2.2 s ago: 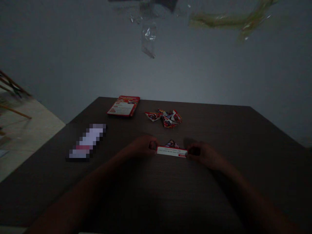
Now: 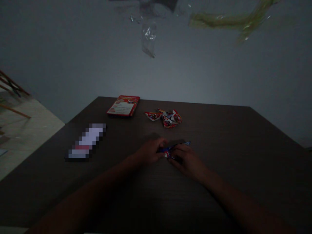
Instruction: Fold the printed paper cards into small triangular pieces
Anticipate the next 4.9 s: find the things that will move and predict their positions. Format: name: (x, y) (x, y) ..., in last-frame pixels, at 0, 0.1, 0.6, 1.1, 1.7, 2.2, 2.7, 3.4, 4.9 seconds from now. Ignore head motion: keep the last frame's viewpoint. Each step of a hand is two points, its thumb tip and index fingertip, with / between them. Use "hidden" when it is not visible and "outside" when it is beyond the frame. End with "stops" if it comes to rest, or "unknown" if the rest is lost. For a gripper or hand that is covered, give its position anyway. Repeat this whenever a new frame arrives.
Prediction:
left hand: (165, 156)/(167, 146) (165, 156)/(167, 148) (164, 153)/(165, 153) (160, 153)/(165, 152) (159, 153)/(164, 153) (157, 151)/(162, 146) (156, 141)/(161, 136) (175, 161)/(174, 158) (170, 157)/(173, 157)
right hand: (171, 160)/(170, 158) (171, 160)/(170, 158) (171, 165)/(165, 158) (167, 166)/(162, 157) (176, 163)/(171, 159) (185, 149)/(184, 141) (183, 149)/(182, 148) (180, 153)/(179, 153) (178, 155)/(177, 153)

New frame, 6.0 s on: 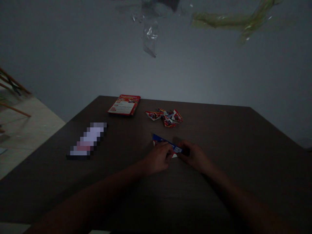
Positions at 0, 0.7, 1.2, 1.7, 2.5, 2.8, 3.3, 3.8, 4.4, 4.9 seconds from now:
folded red, white and blue printed paper: (170, 145) (170, 145) (170, 144) (175, 140) (173, 138) (173, 141) (173, 142) (173, 141) (175, 140) (175, 139)
left hand: (169, 156)/(172, 157) (169, 156)/(172, 156) (174, 159)/(174, 155) (162, 149)/(166, 145) (159, 144)/(162, 143) (160, 145)/(162, 144) (161, 144)/(161, 144) (162, 146)/(162, 146) (164, 143)/(163, 144) (164, 142)/(164, 141)
right hand: (180, 155)/(177, 150) (180, 155)/(177, 149) (182, 153)/(180, 150) (186, 147)/(188, 142) (186, 145)/(187, 143) (184, 147)/(182, 145) (185, 144)/(184, 149) (185, 144)/(184, 145) (188, 141)/(185, 143) (186, 142)/(185, 143)

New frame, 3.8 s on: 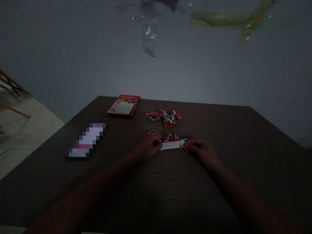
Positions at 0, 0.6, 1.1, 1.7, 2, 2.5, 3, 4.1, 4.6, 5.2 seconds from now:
folded red, white and blue printed paper: (173, 142) (174, 140) (175, 139) (173, 144) (172, 144) (171, 147) stops
left hand: (162, 146)/(162, 146) (164, 143)/(163, 144) (164, 142)/(164, 141) (162, 144)/(159, 137) (163, 147)/(162, 143) (165, 152)/(166, 147) (164, 151)/(166, 150) (160, 152)/(161, 147) (159, 153)/(159, 150) (162, 149)/(162, 147)
right hand: (185, 144)/(184, 145) (188, 142)/(185, 143) (186, 142)/(185, 143) (184, 149)/(185, 146) (184, 148)/(184, 141) (173, 159)/(167, 153) (171, 161)/(165, 154) stops

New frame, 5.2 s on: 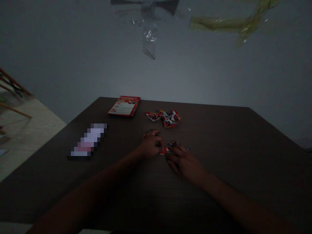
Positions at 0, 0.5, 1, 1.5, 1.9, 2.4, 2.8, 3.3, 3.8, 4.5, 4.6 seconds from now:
folded red, white and blue printed paper: (169, 148) (169, 148) (174, 149) (176, 149) (176, 149) stops
left hand: (162, 149)/(162, 147) (165, 146)/(165, 144) (164, 151)/(175, 145) (168, 154)/(180, 149) (169, 154)/(181, 150) (171, 154)/(181, 150) (172, 155)/(181, 150) (175, 156)/(182, 152) stops
right hand: (170, 162)/(165, 156) (169, 162)/(165, 157) (187, 147)/(182, 145) (188, 149)/(186, 148) (187, 149)/(186, 148) (186, 152)/(185, 150) (187, 152)/(185, 153) (189, 161)/(185, 164) (190, 151)/(190, 151) (184, 147)/(187, 148) (183, 146)/(187, 148)

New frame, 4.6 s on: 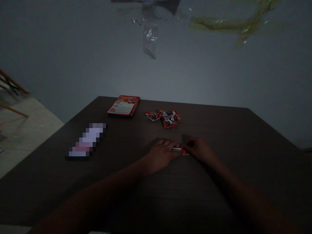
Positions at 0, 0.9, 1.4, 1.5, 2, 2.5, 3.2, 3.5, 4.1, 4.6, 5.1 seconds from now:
left hand: (174, 156)/(183, 153) (173, 156)/(183, 153) (173, 156)/(183, 153) (174, 156)/(183, 153) (173, 156)/(183, 153) (166, 153)/(178, 147) (172, 154)/(172, 148) (172, 152)/(173, 149) (170, 150)/(169, 146) (170, 148)/(170, 146) (170, 147)/(171, 143)
right hand: (183, 146)/(186, 148) (187, 149)/(189, 150) (183, 146)/(188, 149) (185, 147)/(189, 150) (191, 152)/(194, 152) (187, 155)/(184, 152) (186, 153)/(181, 153) (185, 149)/(182, 149) (179, 148)/(179, 144) (179, 148)/(177, 144) (179, 147)/(178, 135)

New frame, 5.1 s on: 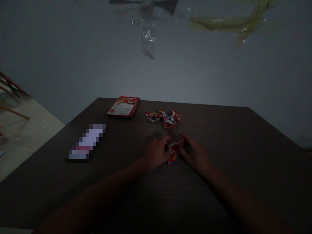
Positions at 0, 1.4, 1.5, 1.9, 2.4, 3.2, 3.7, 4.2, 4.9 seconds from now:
folded red, white and blue printed paper: (174, 151) (171, 156) (171, 157) (170, 160) (168, 159) (168, 159) (168, 158) (169, 155) (171, 152)
left hand: (170, 148)/(172, 144) (166, 154)/(174, 147) (165, 155)/(174, 147) (163, 159)/(174, 150) (160, 162)/(173, 153) (164, 168)/(171, 156) (169, 172)/(169, 156) (171, 172)/(172, 145) (174, 161)/(172, 142)
right hand: (180, 147)/(179, 136) (178, 153)/(171, 149) (178, 154)/(171, 149) (178, 159)/(169, 152) (177, 166)/(169, 156) (173, 165)/(169, 155) (173, 166)/(169, 154) (172, 164)/(171, 150) (174, 158)/(177, 141)

